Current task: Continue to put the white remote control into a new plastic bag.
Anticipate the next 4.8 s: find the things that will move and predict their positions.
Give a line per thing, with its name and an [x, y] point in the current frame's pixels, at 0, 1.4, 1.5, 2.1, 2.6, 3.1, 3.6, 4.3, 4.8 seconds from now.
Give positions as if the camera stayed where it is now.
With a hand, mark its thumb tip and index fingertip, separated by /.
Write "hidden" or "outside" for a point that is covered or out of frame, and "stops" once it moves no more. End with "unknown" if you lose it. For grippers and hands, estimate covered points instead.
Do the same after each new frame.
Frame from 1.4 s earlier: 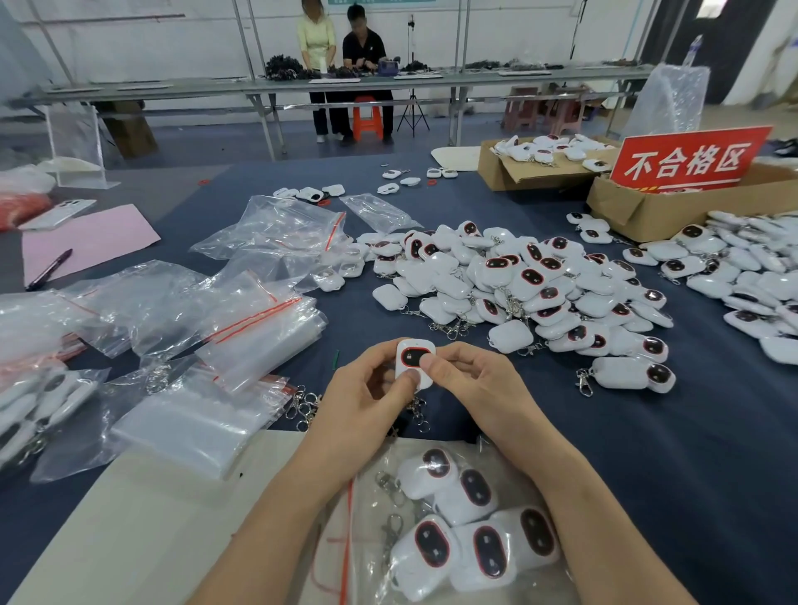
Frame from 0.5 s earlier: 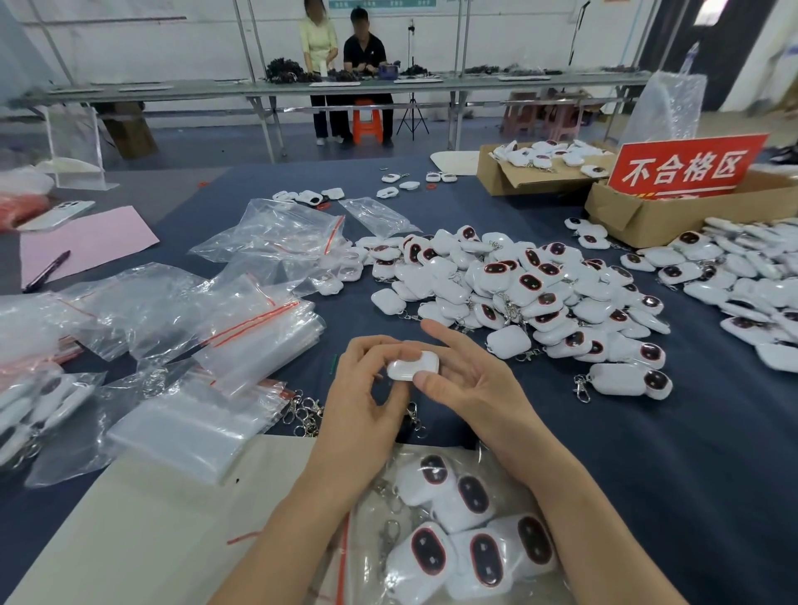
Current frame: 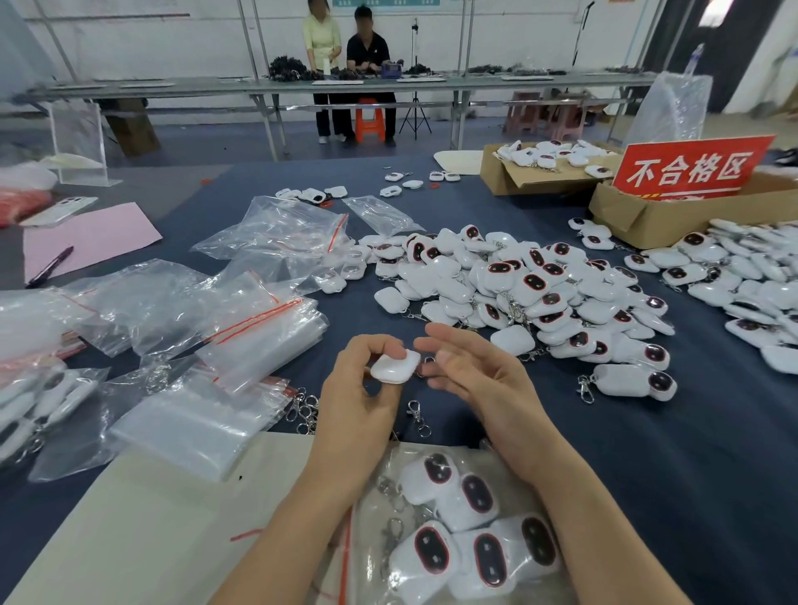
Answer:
white keychain remote: [395, 367] [410, 352] [409, 348] [426, 356] [418, 359] [293, 476] [292, 509] [387, 497] [384, 529]
clear zip bag of remotes: [456, 528] [456, 528] [456, 528] [456, 528] [456, 528] [440, 528] [449, 524] [467, 523] [446, 500]
left hand: [397, 374]/[404, 357] [416, 361]/[416, 358] [415, 355]/[411, 363] [426, 367]/[428, 356] [409, 365]/[410, 361] [265, 462]/[297, 466] [267, 494]/[289, 500] [345, 528]/[374, 541] [289, 387]/[318, 373]
right hand: [438, 354]/[425, 326] [424, 368]/[405, 359] [421, 374]/[404, 365] [436, 346]/[424, 332] [423, 355]/[422, 346] [367, 482]/[325, 497] [378, 477]/[350, 497] [364, 452]/[344, 478] [456, 366]/[454, 327]

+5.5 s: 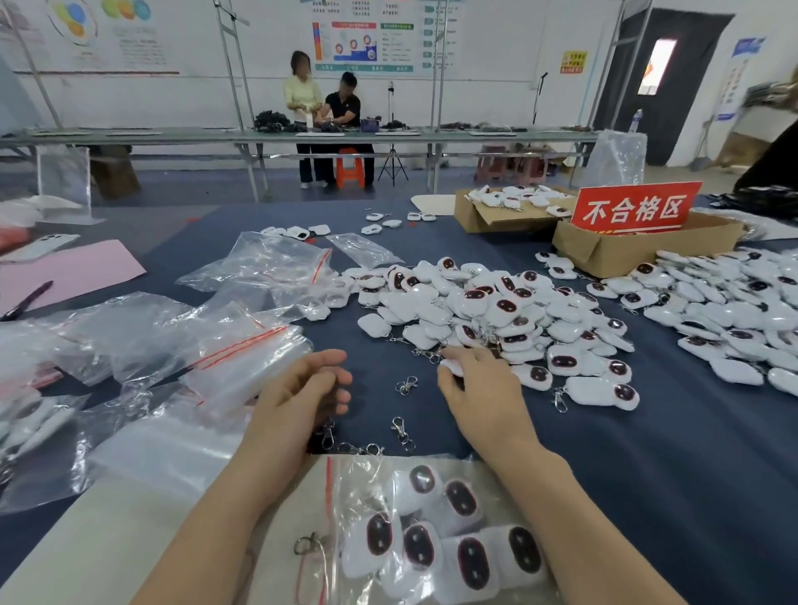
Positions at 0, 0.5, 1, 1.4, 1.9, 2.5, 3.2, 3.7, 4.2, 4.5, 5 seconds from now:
white keychain remote: [456, 367] [407, 362] [381, 377] [379, 378] [381, 383] [384, 375] [382, 374] [382, 372] [375, 376] [364, 383] [367, 382]
left hand: [328, 377]/[343, 360] [388, 378]/[390, 368] [371, 365]/[380, 357] [375, 372]/[378, 367] [374, 376]/[385, 372] [378, 376]/[385, 359] [381, 387]/[390, 373] [380, 385]/[386, 368] [374, 384]/[378, 371] [371, 393]/[376, 376] [386, 388]/[381, 376]
right hand: [446, 363]/[444, 348] [418, 341]/[397, 346] [387, 373]/[375, 357] [389, 377]/[383, 367] [387, 381]/[382, 372] [390, 376]/[387, 369] [391, 373]/[386, 367] [391, 373]/[386, 362] [384, 384]/[379, 365] [379, 392]/[376, 382] [383, 388]/[379, 378]

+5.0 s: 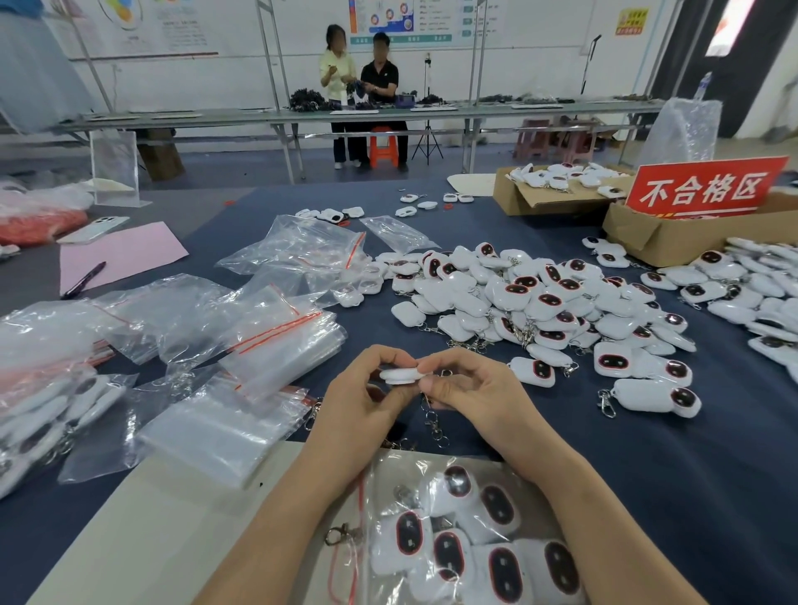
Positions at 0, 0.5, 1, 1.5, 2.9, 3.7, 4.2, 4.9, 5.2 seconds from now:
white keychain remote: [401, 375] [414, 369] [417, 369] [413, 369] [413, 363] [405, 351] [307, 400] [389, 474] [416, 480]
clear zip bag of remotes: [466, 530] [466, 530] [466, 530] [466, 530] [466, 530] [466, 530] [458, 544] [468, 547] [472, 545]
left hand: [421, 382]/[416, 370] [417, 374]/[422, 361] [424, 367]/[430, 362] [411, 382]/[423, 344] [413, 367]/[416, 356] [402, 360]/[408, 344] [286, 408]/[314, 406] [361, 484]/[384, 460] [345, 515]/[386, 551]
right hand: [418, 383]/[414, 372] [426, 373]/[426, 360] [428, 365]/[431, 361] [422, 376]/[424, 344] [429, 354]/[419, 351] [412, 388]/[407, 380] [373, 452]/[341, 456] [379, 442]/[360, 460] [371, 447]/[350, 462]

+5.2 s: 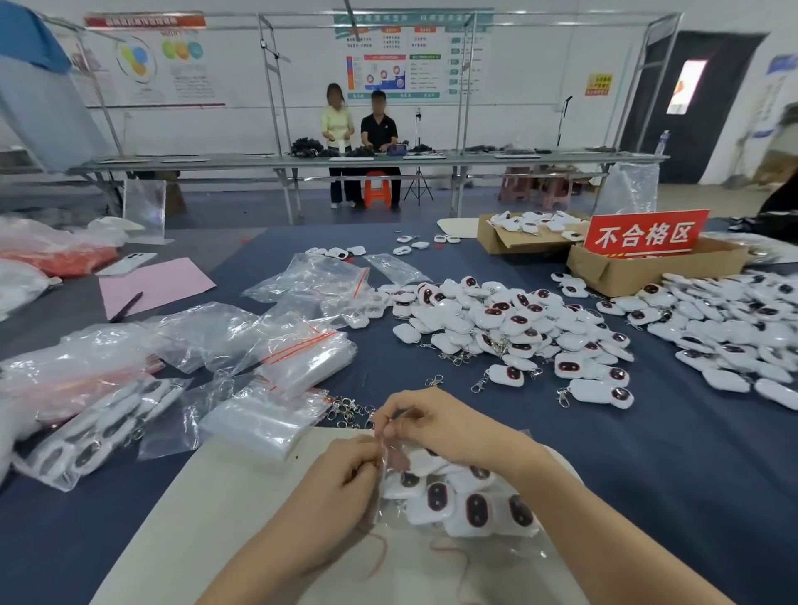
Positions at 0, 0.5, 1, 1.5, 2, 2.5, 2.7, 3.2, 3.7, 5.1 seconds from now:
white keychain remote: [505, 375] [483, 378] [462, 380] [425, 373] [427, 378] [421, 380] [420, 380] [421, 380] [423, 383] [417, 376]
left hand: [367, 469]/[398, 489] [349, 393]/[369, 376] [370, 373]/[383, 356] [420, 373]/[429, 367] [421, 371]/[426, 381] [421, 378]/[422, 379] [420, 379]/[419, 381] [421, 378]/[421, 380] [425, 380]/[422, 383] [416, 385]/[419, 373]
right hand: [384, 424]/[370, 431] [469, 374]/[467, 351] [457, 385]/[450, 364] [422, 391]/[420, 349] [438, 370]/[425, 350] [431, 381]/[421, 364] [429, 382]/[420, 366] [429, 380]/[419, 365] [428, 377]/[419, 366] [425, 389]/[416, 367]

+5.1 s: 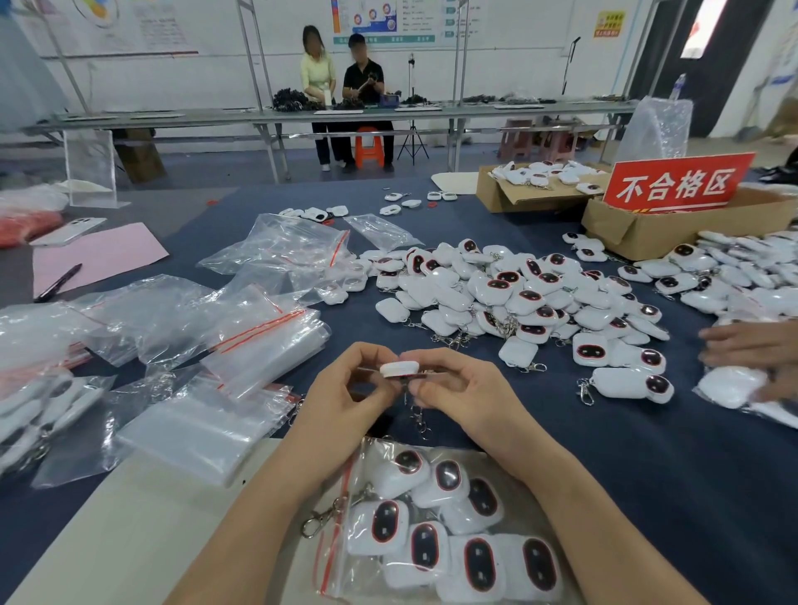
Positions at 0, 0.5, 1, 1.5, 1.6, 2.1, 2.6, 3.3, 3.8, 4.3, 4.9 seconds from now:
white keychain remote: [400, 369] [378, 356] [360, 355] [313, 476] [322, 478] [398, 489] [353, 481] [386, 461] [405, 467] stops
white keychain remote: [517, 352] [517, 352] [517, 352] [517, 352] [517, 352] [517, 352] [517, 352] [517, 352] [517, 352] [515, 332] [405, 364]
clear zip bag of remotes: [441, 521] [441, 521] [441, 521] [444, 529] [445, 534] [463, 539] [448, 511] [453, 522] stops
left hand: [400, 382]/[402, 367] [391, 367]/[384, 353] [360, 355]/[371, 370] [302, 460]/[310, 466] [305, 460]/[326, 462] [350, 476]/[359, 490] [306, 470]/[330, 446] [366, 458]/[366, 404] [314, 404]/[334, 388] [364, 359]/[380, 344] [400, 360]/[405, 353]
right hand: [411, 386]/[400, 358] [409, 384]/[400, 360] [428, 363]/[405, 353] [375, 438]/[349, 467] [374, 437]/[351, 470] [370, 426]/[349, 452] [437, 395]/[403, 403] [383, 437]/[363, 436] [416, 387]/[396, 382] [509, 343]/[498, 329] [408, 361]/[404, 341]

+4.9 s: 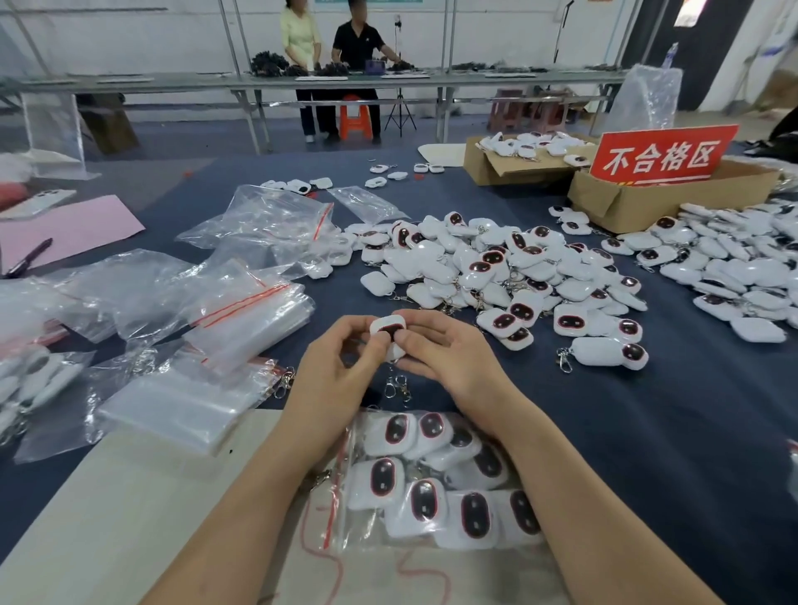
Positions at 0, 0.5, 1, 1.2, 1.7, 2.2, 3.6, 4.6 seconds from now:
white keychain remote: [389, 336] [389, 340] [394, 338] [396, 338] [389, 337] [388, 335] [375, 321] [299, 446]
left hand: [384, 332]/[389, 324] [384, 335]/[392, 328] [384, 336]/[391, 322] [387, 340]/[393, 321] [391, 350]/[391, 323] [389, 345]/[388, 326] [385, 322]/[384, 309] [289, 431]/[307, 415]
right hand: [392, 332]/[388, 313] [392, 336]/[389, 321] [398, 332]/[393, 319] [399, 333]/[394, 321] [397, 335]/[393, 321] [395, 342]/[392, 321] [397, 319]/[392, 362] [388, 329]/[359, 340]

